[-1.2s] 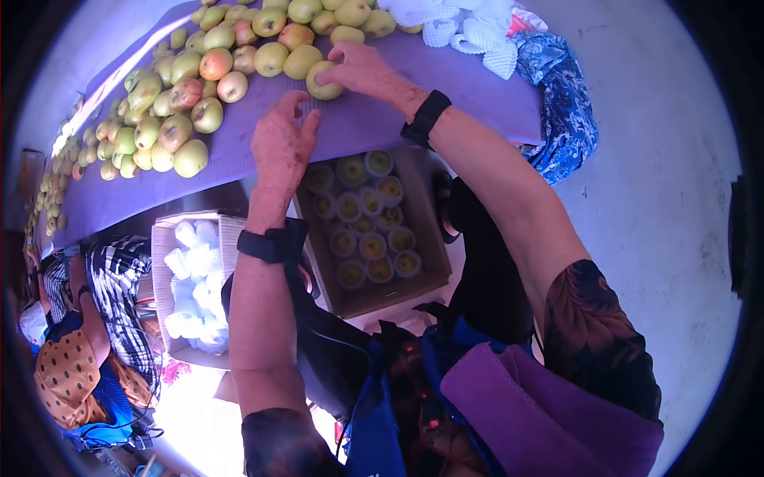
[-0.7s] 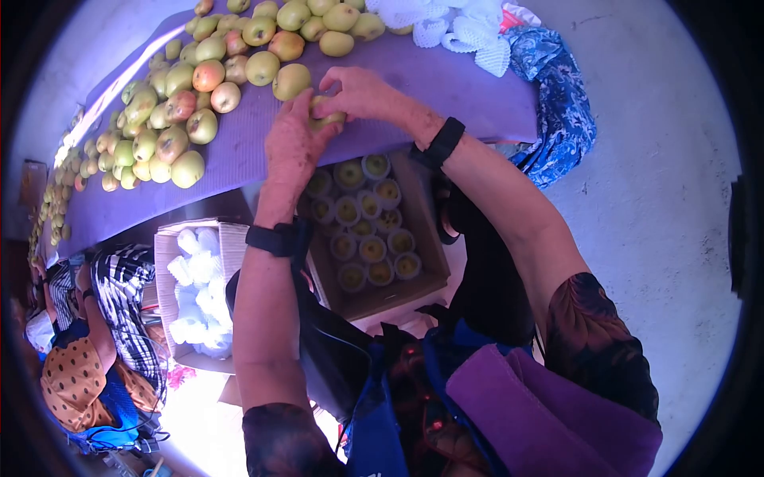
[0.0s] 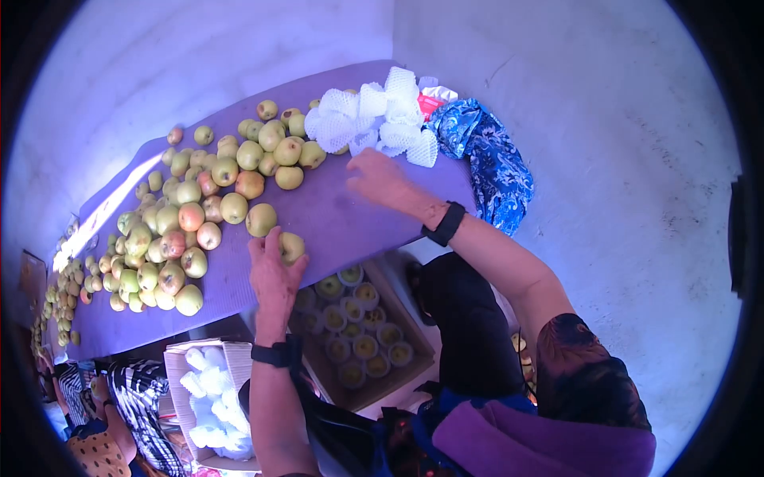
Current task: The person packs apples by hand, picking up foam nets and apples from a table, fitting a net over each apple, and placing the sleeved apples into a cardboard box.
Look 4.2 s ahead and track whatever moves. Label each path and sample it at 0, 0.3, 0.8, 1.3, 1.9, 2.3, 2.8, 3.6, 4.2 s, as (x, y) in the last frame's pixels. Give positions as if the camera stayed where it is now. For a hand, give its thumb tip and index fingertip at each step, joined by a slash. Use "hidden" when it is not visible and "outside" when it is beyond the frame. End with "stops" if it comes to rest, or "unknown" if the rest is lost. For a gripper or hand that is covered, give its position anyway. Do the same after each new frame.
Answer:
yellow-green apple: (289, 247) (292, 252) (292, 252) (286, 259) (296, 258) (304, 262) (290, 257) (263, 253) (257, 250)
white foam net: (334, 131) (334, 131) (332, 125) (328, 156) (312, 231) (298, 237) (292, 242) (278, 242) (268, 230)
white foam net: hidden hidden hidden (317, 124) (334, 174) stops
left hand: (303, 259)/(277, 230) (303, 263)/(279, 233) (300, 260)/(282, 236) (292, 264)/(272, 246) (292, 265)/(281, 242) (310, 270)/(297, 248) (293, 261)/(273, 250) (258, 254)/(251, 250) (243, 254)/(249, 247)
right hand: (349, 184)/(350, 169) (388, 126)/(385, 110) (355, 125)/(357, 105) (343, 165)/(350, 154) (319, 219)/(319, 208) (308, 236)/(313, 224) (311, 244)/(311, 232) (293, 248)/(283, 234) (275, 239)/(278, 212)

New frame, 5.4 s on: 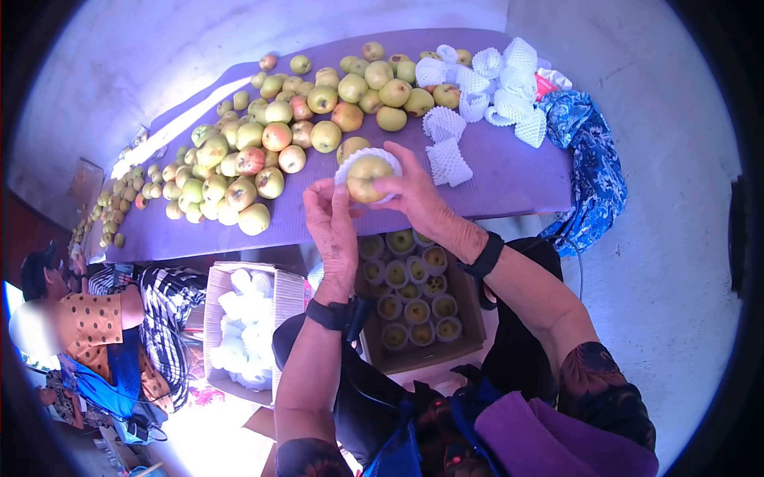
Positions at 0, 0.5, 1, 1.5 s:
yellow-green apple: (369, 178) (371, 183) (380, 185) (376, 207)
white foam net: (368, 173) (370, 178) (377, 180) (374, 195)
left hand: (340, 186)/(340, 181) (343, 196)/(342, 189) (351, 199)/(351, 198) (371, 206)/(361, 190)
right hand: (377, 180)/(386, 149) (382, 181)/(378, 149) (379, 192)/(380, 151) (382, 218)/(371, 163)

